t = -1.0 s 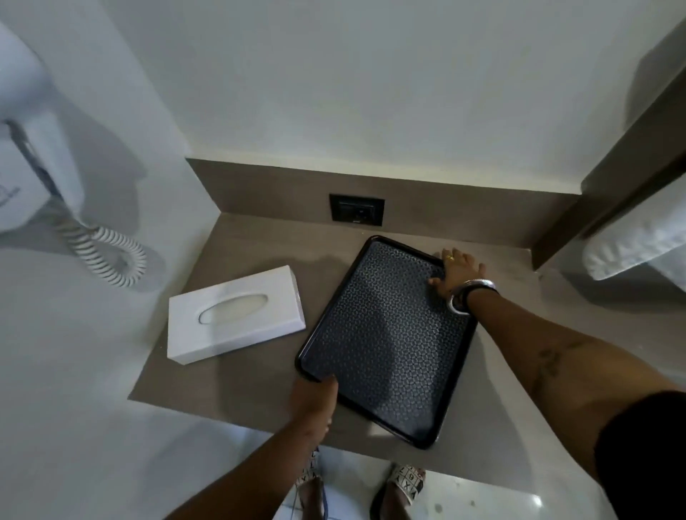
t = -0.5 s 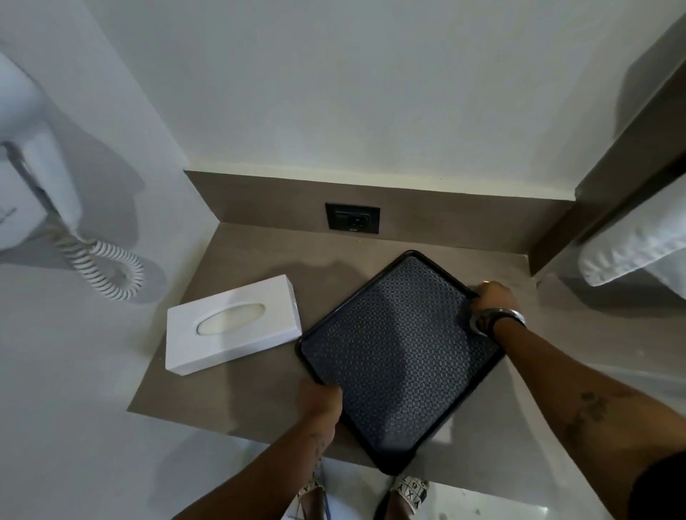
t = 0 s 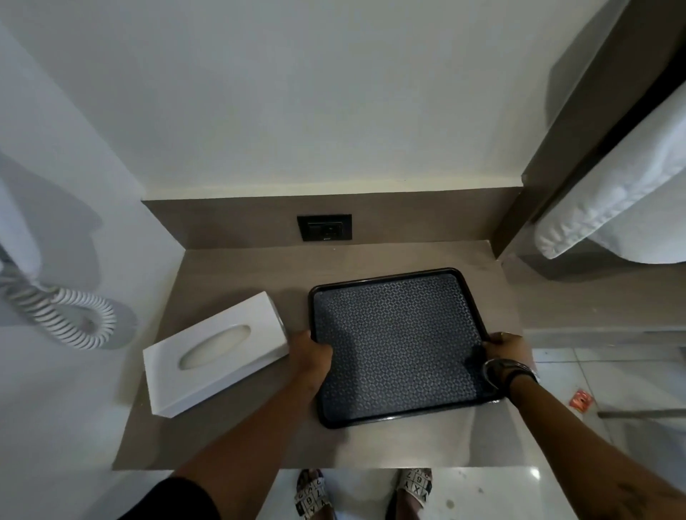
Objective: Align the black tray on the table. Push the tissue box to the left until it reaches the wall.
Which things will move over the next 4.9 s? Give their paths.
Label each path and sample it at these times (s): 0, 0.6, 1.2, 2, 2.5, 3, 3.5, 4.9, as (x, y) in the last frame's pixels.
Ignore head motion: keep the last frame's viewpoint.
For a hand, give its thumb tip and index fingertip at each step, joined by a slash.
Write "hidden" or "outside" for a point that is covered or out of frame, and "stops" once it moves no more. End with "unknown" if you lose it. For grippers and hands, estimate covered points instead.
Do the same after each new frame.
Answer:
black textured tray: (400, 345) (394, 338) (397, 332) (393, 295) stops
white tissue box: (215, 351) (215, 351) (215, 351) (215, 351) (215, 351) (219, 348) (194, 309) (182, 286)
left hand: (322, 351)/(327, 351) (361, 355)/(332, 325) (385, 451)/(365, 398) (385, 393)/(363, 349) (282, 375)/(264, 312) (225, 389)/(209, 314) (225, 325)/(169, 289) (227, 328)/(202, 291)
right hand: (482, 348)/(478, 345) (478, 349)/(495, 344) (405, 436)/(423, 394) (399, 381)/(415, 345) (335, 421)/(346, 378) (303, 428)/(325, 384) (307, 426)/(325, 382) (310, 423)/(326, 381)

